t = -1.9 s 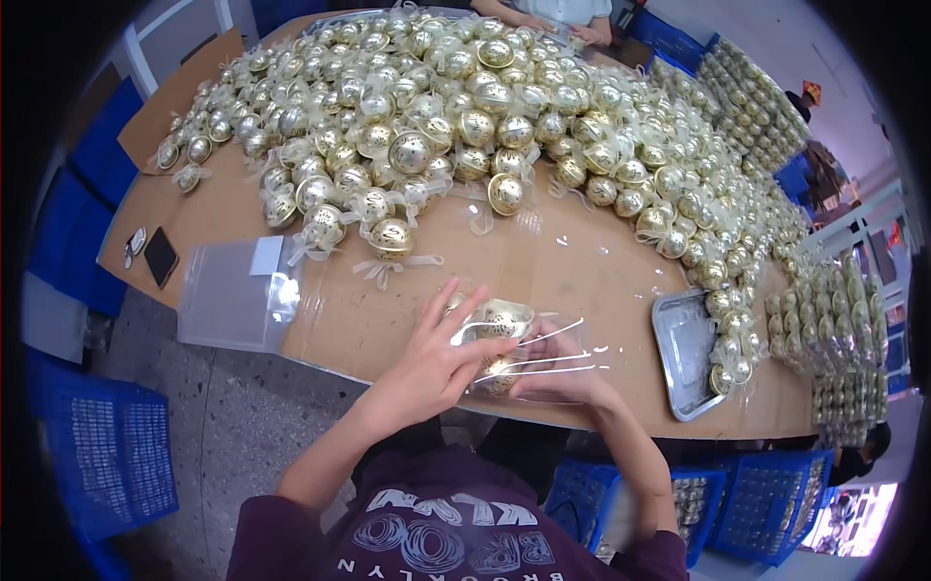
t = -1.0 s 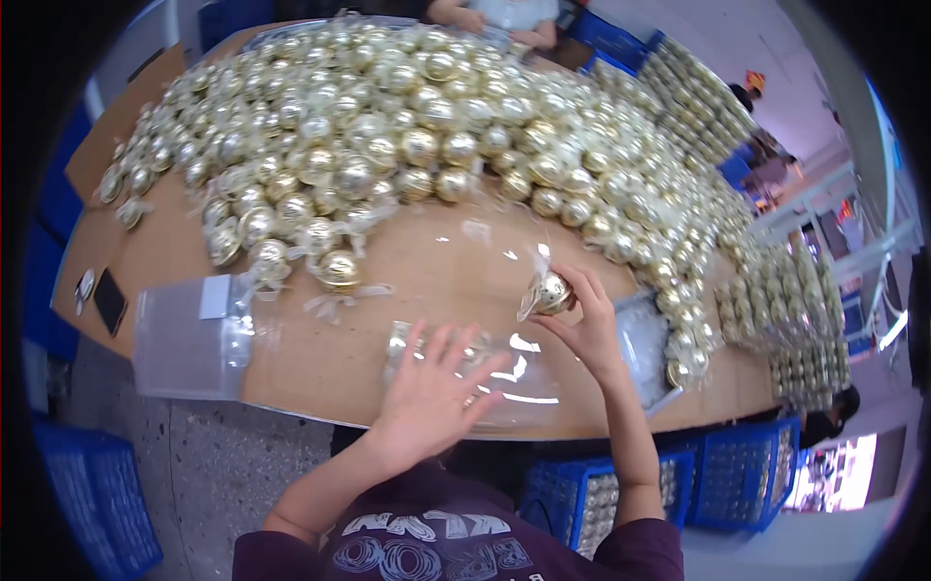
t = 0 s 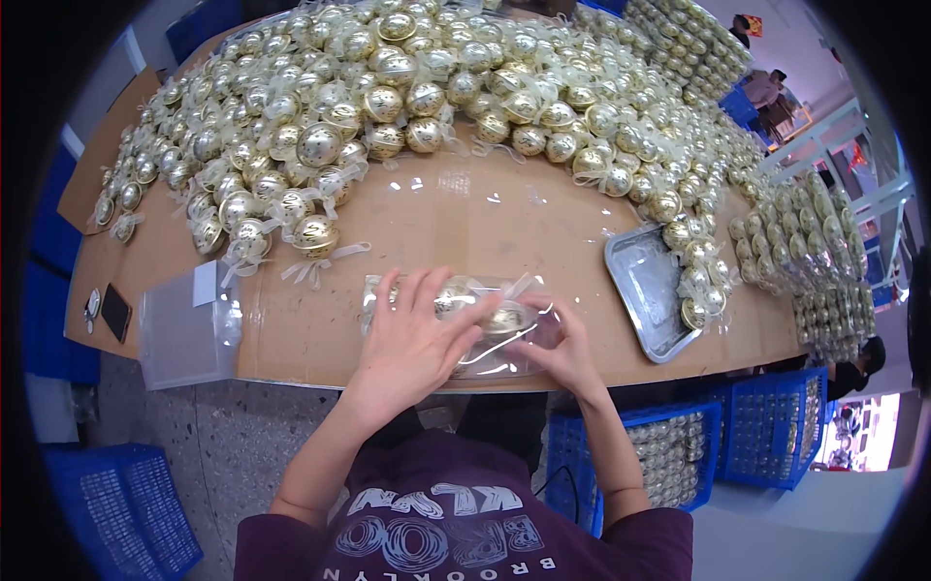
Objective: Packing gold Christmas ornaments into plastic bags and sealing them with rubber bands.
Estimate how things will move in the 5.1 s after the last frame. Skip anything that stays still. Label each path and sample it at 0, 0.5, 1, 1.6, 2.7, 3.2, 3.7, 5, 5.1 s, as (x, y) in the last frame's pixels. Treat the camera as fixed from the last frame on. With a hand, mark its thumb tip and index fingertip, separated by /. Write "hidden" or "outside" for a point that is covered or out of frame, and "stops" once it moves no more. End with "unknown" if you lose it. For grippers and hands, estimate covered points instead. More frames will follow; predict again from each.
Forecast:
clear plastic bag: (458, 327) (445, 325) (434, 322) (445, 333) (467, 325) (504, 315) (532, 332) (505, 351) (504, 350)
gold ball ornament: (503, 318) (487, 302) (474, 295) (478, 298) (500, 294) (475, 260) (480, 286) hidden hidden
gold ball ornament: (423, 135) (423, 135) (423, 135) (475, 200) (505, 351) (545, 334) (585, 333) hidden hidden
left hand: (473, 332)/(494, 294) (476, 342)/(505, 307) (472, 331)/(501, 300) (475, 336)/(503, 306) (488, 345)/(502, 299) (528, 330)/(469, 230) (469, 272)/(447, 274) (468, 260)/(424, 258) (468, 260)/(424, 257)
right hand: (514, 344)/(524, 298) (459, 179)/(476, 144) (467, 191)/(485, 160) (466, 226)/(484, 167) (523, 353)/(513, 326) (523, 343)/(575, 282) (539, 323)/(553, 300) (521, 303)/(529, 286) (520, 302)/(529, 287)

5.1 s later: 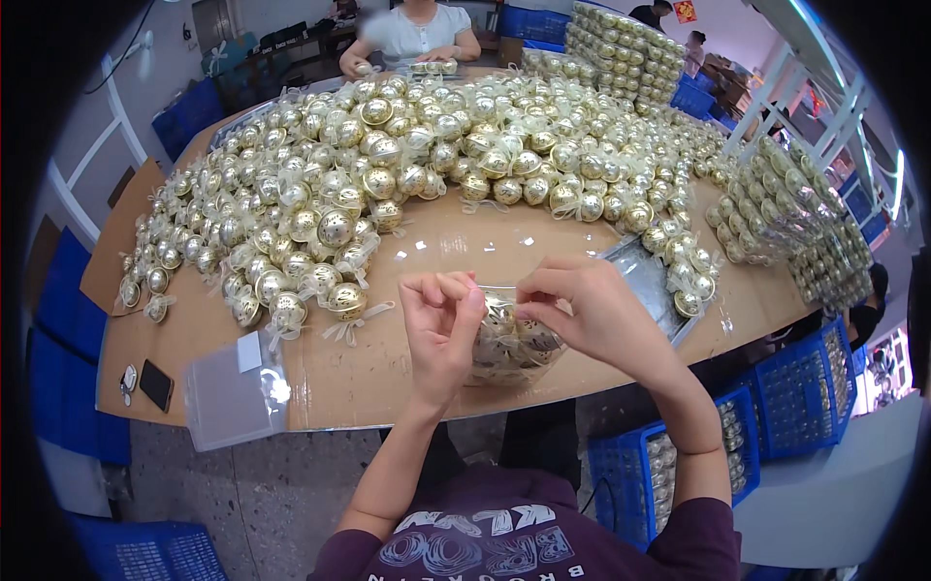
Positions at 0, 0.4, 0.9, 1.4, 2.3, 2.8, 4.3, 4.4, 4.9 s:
clear plastic bag: (509, 337) (514, 339) (506, 346) (492, 349) (793, 146) (789, 155) stops
clear plastic bag: hidden hidden hidden hidden (243, 359) (248, 394) (503, 297) (500, 296) (513, 294)
left hand: (475, 292)/(441, 295) (476, 311)/(451, 285) (506, 316)/(504, 287) (496, 328)/(489, 309) (300, 351)/(285, 328) (298, 455)/(296, 441) (427, 323)/(431, 322) (443, 316)/(453, 300) (499, 325)/(480, 301)
right hand: (521, 316)/(526, 303) (516, 322)/(526, 303) (522, 310)/(525, 308) (512, 372)/(513, 338) (802, 158)/(815, 156) (672, 215)/(658, 219) (552, 296)/(531, 307) (570, 282)/(538, 283) (562, 315)/(553, 263)

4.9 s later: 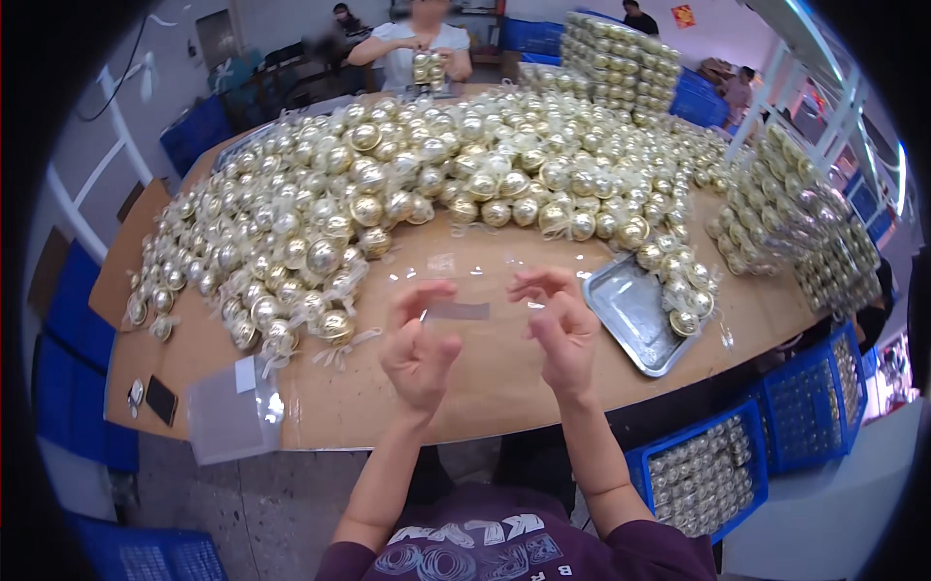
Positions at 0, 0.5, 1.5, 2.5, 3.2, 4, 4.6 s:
clear plastic bag: (480, 327) (499, 323) (493, 337) (449, 381) (508, 386) stops
gold ball ornament: hidden hidden hidden (605, 275) (449, 367) stops
gold ball ornament: hidden hidden hidden (568, 259) (568, 259) (493, 294) (599, 373)
left hand: (464, 359)/(451, 334) (478, 317)/(459, 326) (483, 308)/(462, 286) (363, 370)/(357, 348) (458, 406)/(469, 376) (465, 411)/(474, 375) (453, 407)/(463, 374)
right hand: (529, 348)/(523, 293) (544, 308)/(549, 280) (511, 292)/(520, 286) (592, 292)/(604, 264) (467, 398)/(464, 360) (485, 326)/(480, 276) (599, 392)/(606, 350)

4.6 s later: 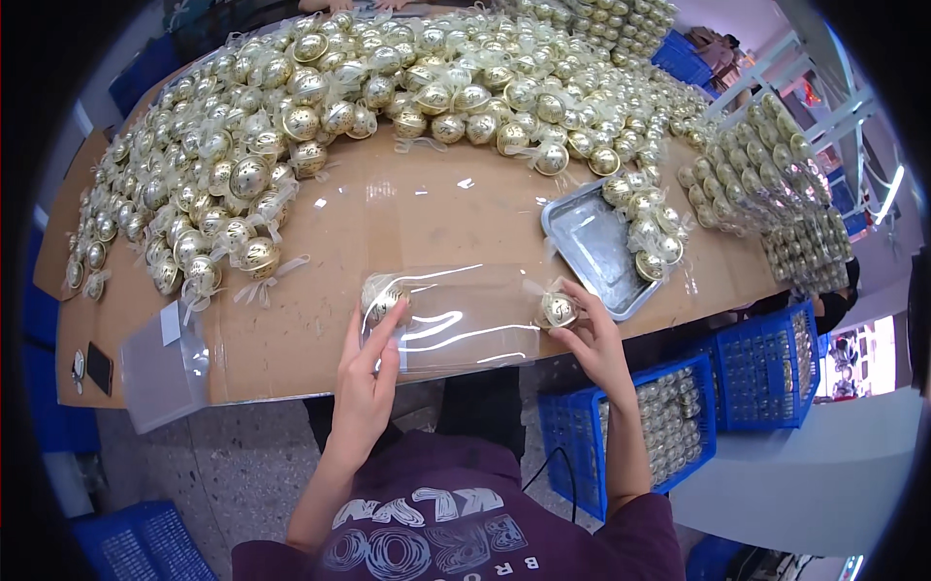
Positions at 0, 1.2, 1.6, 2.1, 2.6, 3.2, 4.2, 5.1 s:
clear plastic bag: (451, 320) (451, 323) (437, 323) (419, 333) (426, 327) (438, 312) (447, 326) (415, 333)
gold ball ornament: (384, 298) (385, 308) (386, 312) (384, 312) (400, 309) (397, 291) hidden (353, 320)
gold ball ornament: (556, 309) (392, 354) (400, 360) (404, 362) (424, 355) (435, 341) (419, 324) (363, 370)
gold ball ornament: hidden hidden hidden hidden hidden hidden (369, 240) (556, 255)
left hand: (391, 343)/(403, 304) (418, 360)/(406, 315) (423, 364)/(411, 320) (426, 363)/(415, 320) (433, 358)/(416, 317) (424, 336)/(408, 295) (426, 341)/(433, 302) (383, 368)/(374, 330)
right hand: (558, 331)/(568, 285) (459, 126)/(467, 90) (302, 79)/(327, 37) (315, 106)/(306, 79) (256, 80)/(253, 59) (362, 61)/(360, 42) (379, 283)/(354, 208) (537, 276)/(566, 223)

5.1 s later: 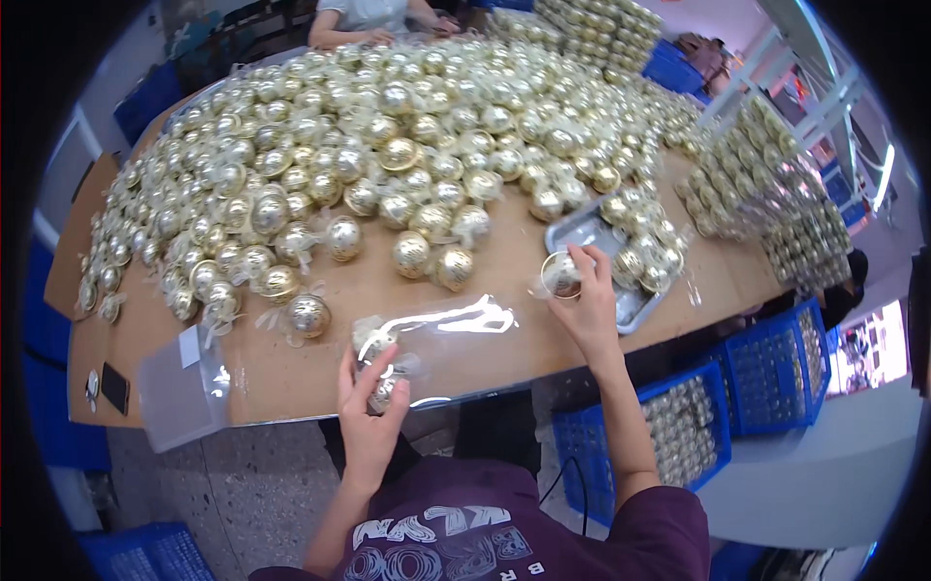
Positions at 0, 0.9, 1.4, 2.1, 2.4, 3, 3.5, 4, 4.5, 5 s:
clear plastic bag: (433, 353) (437, 354) (449, 368) (446, 359) (453, 348) (460, 352) (451, 351) (447, 356) (460, 352) (455, 351)
gold ball ornament: (563, 275) (490, 354) (430, 369) (428, 341) (430, 324) (419, 327) (421, 327) (422, 331) (432, 333) (429, 326)
gold ball ornament: hidden hidden hidden hidden hidden (561, 201) (547, 312) (456, 373) (435, 379) hidden
left hand: (404, 386)/(394, 350) (405, 382)/(397, 345) (408, 394)/(400, 353) (407, 398)/(397, 356) (409, 386)/(423, 341) (433, 347)/(422, 337) (430, 338)/(425, 309) (436, 339)/(429, 311) (455, 365)/(439, 315) (455, 368)/(452, 317)
right hand: (547, 295)/(571, 244) (502, 386)/(490, 331) (456, 399)/(435, 350) (437, 365)/(433, 328) (443, 350)/(445, 311) (542, 212)/(564, 195) (547, 339)/(546, 299) (483, 385)/(465, 349) (495, 364)/(490, 352) (632, 288)/(636, 254)

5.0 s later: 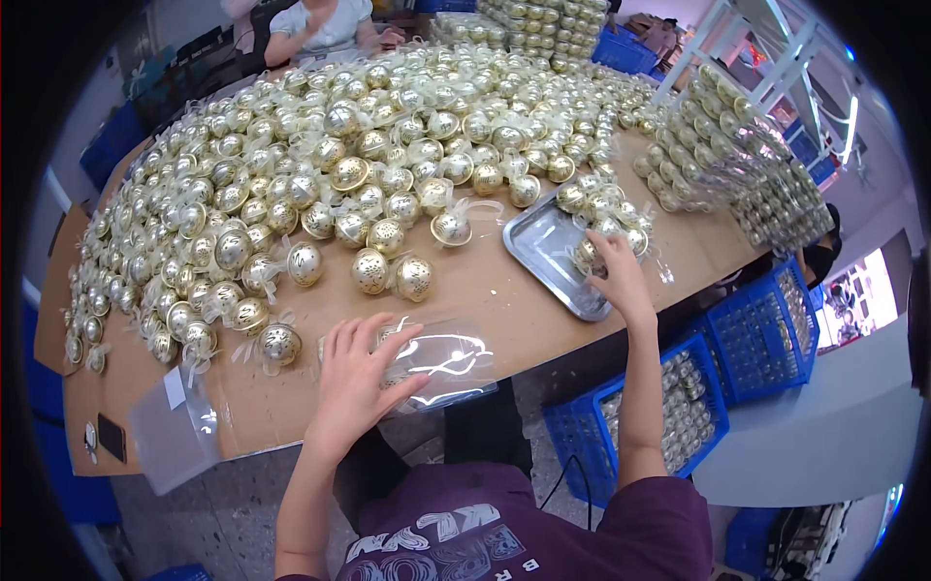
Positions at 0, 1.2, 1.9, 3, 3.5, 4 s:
gold ball ornament: (591, 256) (435, 332) (427, 331) stops
gold ball ornament: (525, 190) (525, 190) (521, 189) (529, 236) stops
gold ball ornament: hidden hidden hidden (554, 234) (584, 256) (509, 336)
left hand: (424, 380)/(414, 331) (416, 383)/(432, 351) (420, 380)/(434, 348) (418, 379)/(430, 348) (420, 382)/(432, 351) (420, 375)/(434, 344)
right hand: (597, 274)/(596, 239) (461, 348)/(460, 311) (516, 212)/(518, 178) (552, 254)/(559, 216) (562, 277)/(587, 236) (512, 362)/(511, 317)

